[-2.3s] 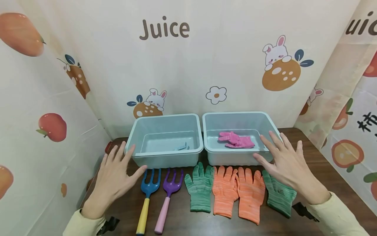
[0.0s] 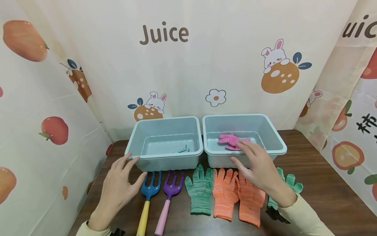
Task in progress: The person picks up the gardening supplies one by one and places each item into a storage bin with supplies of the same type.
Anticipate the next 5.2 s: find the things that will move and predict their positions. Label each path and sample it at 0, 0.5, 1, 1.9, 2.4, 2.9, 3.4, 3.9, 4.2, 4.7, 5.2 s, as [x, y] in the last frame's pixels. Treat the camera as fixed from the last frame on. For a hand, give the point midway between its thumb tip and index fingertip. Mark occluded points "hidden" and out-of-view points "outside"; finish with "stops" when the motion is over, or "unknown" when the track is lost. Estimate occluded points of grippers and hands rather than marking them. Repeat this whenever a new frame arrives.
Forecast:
left hand: [140, 167] [142, 169] [142, 172] [148, 181] [149, 187] [150, 189] [151, 193] [151, 198] [150, 200] [151, 203] [150, 204]
right hand: [235, 153] [228, 153] [220, 155] [206, 156] [198, 158] [193, 158] stops

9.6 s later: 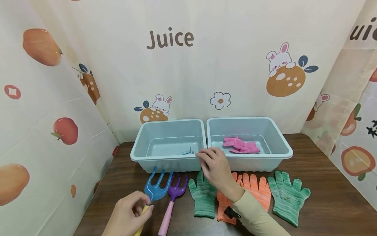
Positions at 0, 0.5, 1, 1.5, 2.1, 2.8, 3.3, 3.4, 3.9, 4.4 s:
blue garden fork with yellow handle: [147, 205] [145, 201] [143, 198] [143, 192] [143, 188] [145, 180] [146, 173] [146, 173] [149, 165] [149, 163]
left hand: [150, 209] [148, 206] [146, 202] [145, 197] [145, 192] [146, 182] [148, 175] [149, 173] [149, 166] [149, 163]

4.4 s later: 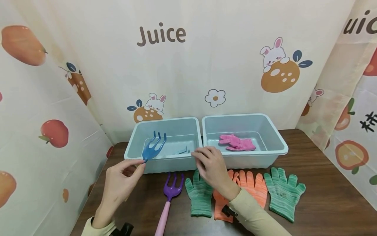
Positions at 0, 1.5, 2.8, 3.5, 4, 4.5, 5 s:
blue garden fork with yellow handle: [143, 164] [146, 153] [150, 144] [152, 140] [153, 138] [156, 138] [159, 141]
left hand: [143, 165] [148, 152] [152, 146] [153, 140] [155, 139] [158, 139] [161, 143]

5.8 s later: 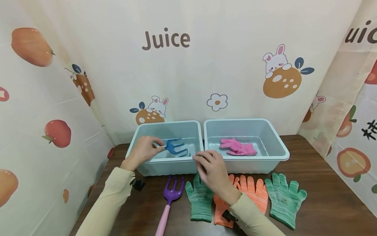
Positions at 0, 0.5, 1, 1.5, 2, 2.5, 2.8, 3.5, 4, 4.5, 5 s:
blue garden fork with yellow handle: [162, 148] [168, 156] stops
left hand: [163, 149] [158, 140] [158, 140] [160, 144] [162, 150] [167, 157] [167, 160] [168, 171] [170, 179] [172, 183] [173, 188]

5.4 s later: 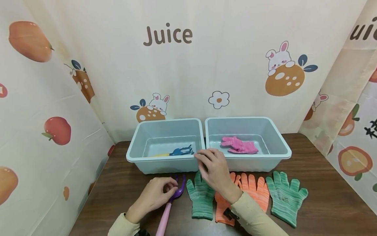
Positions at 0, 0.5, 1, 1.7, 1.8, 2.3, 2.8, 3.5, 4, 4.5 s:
left hand: [177, 190] [176, 194] [174, 198] [173, 209] [173, 209] [173, 206] stops

